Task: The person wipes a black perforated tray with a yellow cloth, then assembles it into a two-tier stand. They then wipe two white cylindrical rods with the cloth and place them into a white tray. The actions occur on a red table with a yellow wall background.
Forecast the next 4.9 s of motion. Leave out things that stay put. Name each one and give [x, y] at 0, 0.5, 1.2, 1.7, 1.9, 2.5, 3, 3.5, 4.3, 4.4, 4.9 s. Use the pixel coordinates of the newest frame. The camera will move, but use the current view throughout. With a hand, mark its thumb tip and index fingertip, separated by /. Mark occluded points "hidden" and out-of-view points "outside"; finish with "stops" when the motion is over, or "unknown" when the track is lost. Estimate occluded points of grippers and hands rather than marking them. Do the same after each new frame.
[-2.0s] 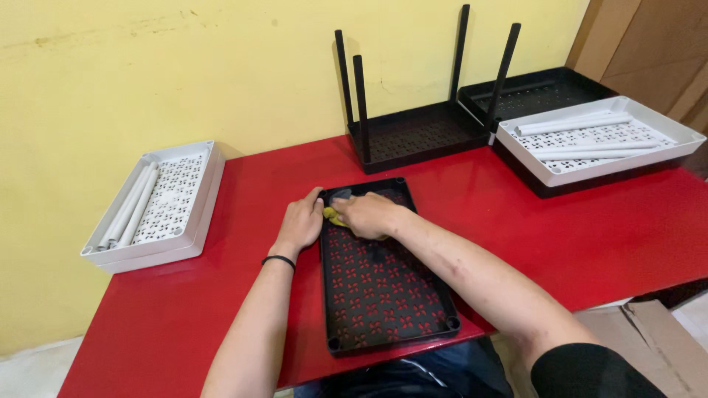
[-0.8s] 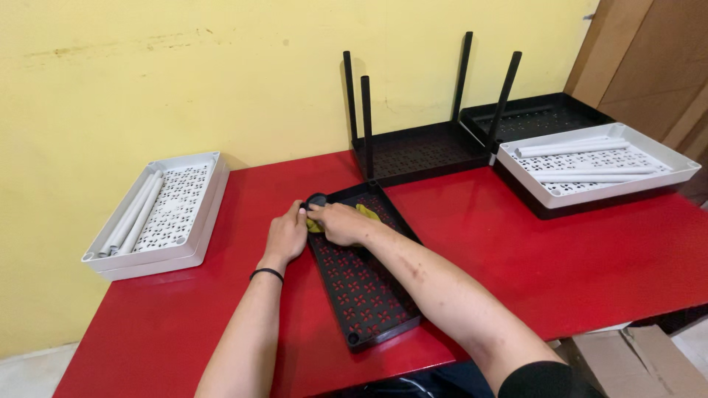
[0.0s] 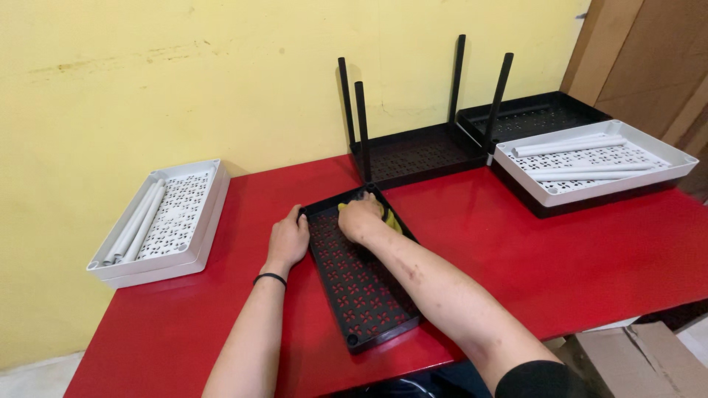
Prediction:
yellow and grey cloth: [374, 213] [374, 227] [376, 233] [372, 232] [372, 230] [373, 228] [367, 239] [370, 264] [361, 258] [362, 252] [373, 267]
right hand: [344, 216]/[349, 214] [343, 224]/[343, 222] [371, 200]/[372, 192] [372, 195]/[374, 185] [370, 196]/[374, 184] [371, 195]/[374, 183] [321, 239]/[327, 230] [336, 269]/[324, 264] [328, 246]/[317, 221] [336, 255]/[321, 229] [344, 258]/[331, 231]

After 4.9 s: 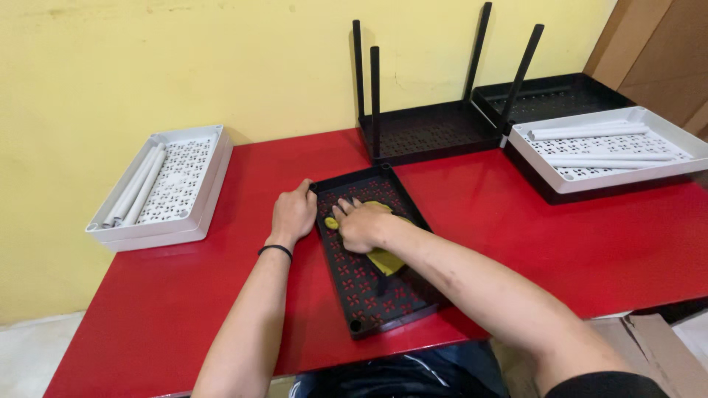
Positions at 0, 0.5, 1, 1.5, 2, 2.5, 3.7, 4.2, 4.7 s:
yellow and grey cloth: [378, 245] [393, 228] [375, 211] [402, 253] [397, 244] [410, 274] [413, 275] [404, 261] [390, 245]
left hand: [311, 192]/[309, 182] [308, 188]/[308, 177] [312, 189]/[312, 177] [311, 185]/[311, 175] [330, 198]/[310, 170] [342, 210]/[334, 194] [336, 208]/[335, 193] [330, 213]/[323, 193] [320, 199]/[321, 186]
right hand: [349, 235]/[337, 206] [362, 216]/[360, 192] [346, 212]/[337, 192] [373, 227]/[379, 227] [374, 218]/[375, 200] [385, 242]/[383, 228] [387, 252]/[374, 223] [372, 241]/[360, 216] [354, 230]/[339, 207]

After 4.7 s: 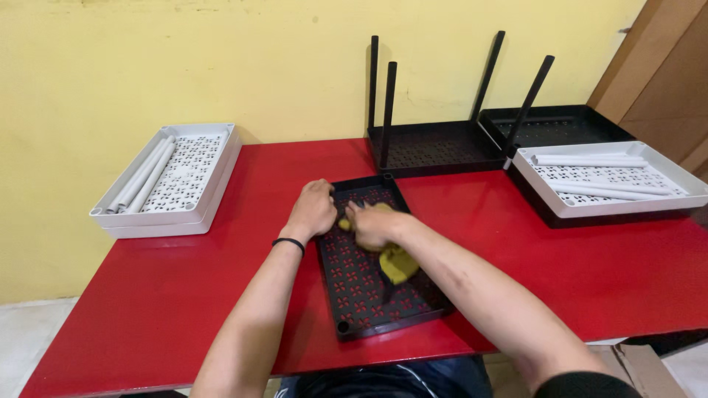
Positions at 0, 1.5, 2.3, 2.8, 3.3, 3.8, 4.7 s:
black perforated tray: [379, 252] [373, 242] [372, 219] [380, 213] [387, 215] [385, 222] [387, 211]
yellow and grey cloth: [393, 251] [394, 285] [420, 221] [374, 209] [390, 208] [426, 211] [400, 204]
left hand: [329, 199]/[331, 187] [312, 189]/[316, 177] [301, 204]/[287, 196] [292, 192]/[283, 191] [306, 197]/[310, 183] [308, 193]/[310, 180] [306, 191]/[306, 179]
right hand: [360, 232]/[346, 209] [368, 286]/[366, 287] [394, 242]/[379, 235] [331, 229]/[307, 212] [339, 212]/[330, 194] [373, 212]/[372, 210] [338, 229]/[339, 223]

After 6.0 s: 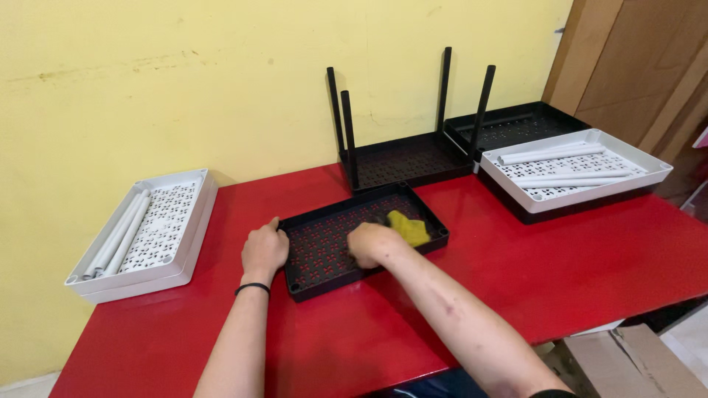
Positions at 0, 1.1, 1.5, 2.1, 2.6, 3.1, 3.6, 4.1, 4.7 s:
black perforated tray: [360, 239] [364, 238] [364, 221] [395, 59] [394, 52] [401, 56] [361, 66] [354, 74] [357, 101]
yellow and grey cloth: [400, 230] [454, 200] [459, 197] stops
black tray with four upright legs: [406, 161] [406, 161] [406, 161] [406, 161] [406, 161] [406, 161] [367, 164] [364, 172] [358, 165]
left hand: [278, 230]/[276, 217] [317, 295]/[302, 239] [326, 266]/[327, 257] [350, 134]/[331, 93] [363, 98]/[346, 74] [363, 99]/[342, 71] [307, 102]/[294, 91] [302, 106]/[290, 105] [275, 49]/[271, 78]
right hand: [365, 257]/[364, 254] [456, 206]/[454, 191] [422, 221]/[442, 221] [482, 103]/[495, 91] [462, 79]/[477, 65] [468, 81]/[490, 48] [436, 82]/[454, 56] [429, 87]/[450, 70] [401, 33]/[416, 48]

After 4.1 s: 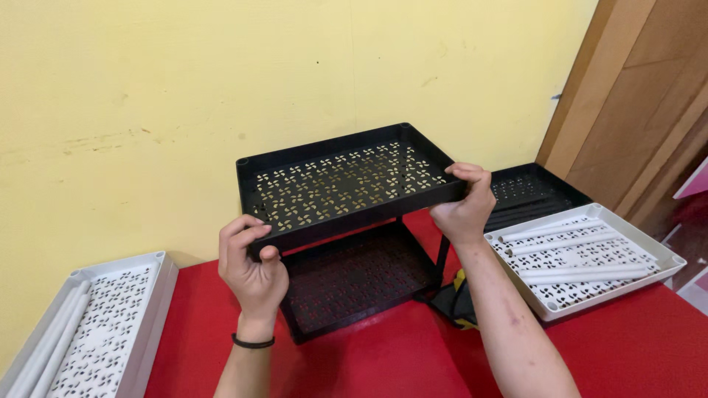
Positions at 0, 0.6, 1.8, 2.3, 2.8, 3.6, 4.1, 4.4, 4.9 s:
black perforated tray: [347, 185] [347, 186] [345, 182] [346, 174] [337, 166] [372, 147] [335, 160] stops
black tray with four upright legs: [356, 279] [349, 271] [349, 271] [349, 271] [349, 271] [385, 237] stops
stack of white perforated trays: [94, 332] [94, 332] [94, 332] [94, 332] [94, 332] [94, 332] [94, 332] [103, 326] [126, 320]
left hand: [278, 241]/[264, 225] [249, 129]/[245, 157] [252, 145]/[245, 166] [310, 200]/[287, 164] [329, 235]/[306, 196] [333, 181]/[302, 153] [41, 339]/outside [25, 359]/[2, 377] [73, 337]/[34, 345]
right hand: [434, 182]/[461, 171] [399, 110]/[415, 121] [397, 121]/[420, 133] [427, 154]/[431, 130] [426, 168]/[424, 160] [444, 145]/[449, 132] [171, 287]/[196, 253] [133, 310]/[146, 295] [161, 302]/[169, 278]

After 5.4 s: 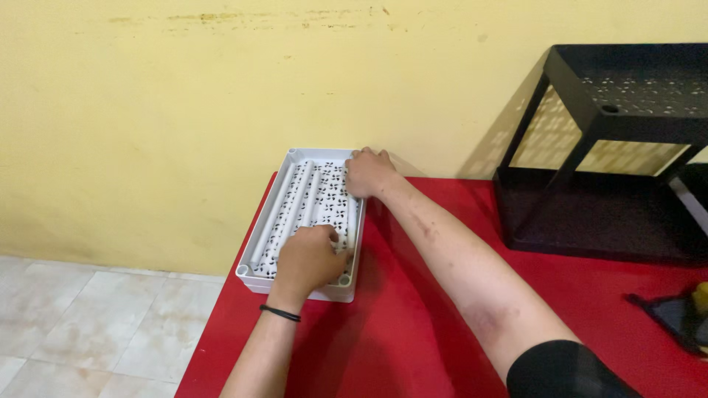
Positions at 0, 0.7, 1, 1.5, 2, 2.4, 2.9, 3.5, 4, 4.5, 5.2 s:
yellow and grey cloth: [680, 318] [680, 318] [680, 318] [680, 318] outside [693, 343] [664, 330] [707, 390] [696, 386] [645, 351] [666, 362]
white cylindrical rod: [352, 216] [339, 213] [367, 221] [429, 249] [538, 325] [552, 326] [552, 330] [544, 337] [562, 334] [517, 305] [529, 324]
left hand: [351, 252]/[336, 241] [326, 235]/[327, 243] [360, 254]/[357, 250] [388, 284]/[381, 278] [511, 331]/[488, 324] [542, 337]/[513, 329] [528, 339]/[497, 333] [534, 347]/[508, 338] [532, 342]/[509, 325] [479, 309]/[456, 307] [518, 336]/[500, 316]
right hand: [351, 181]/[353, 171] [344, 186]/[352, 178] [357, 183]/[355, 178] [439, 233]/[455, 231] [684, 340]/[673, 323] [637, 348]/[627, 308] [635, 329]/[622, 304] [594, 381]/[603, 363] [623, 333]/[614, 311] [564, 309]/[562, 302] [563, 326]/[560, 311]

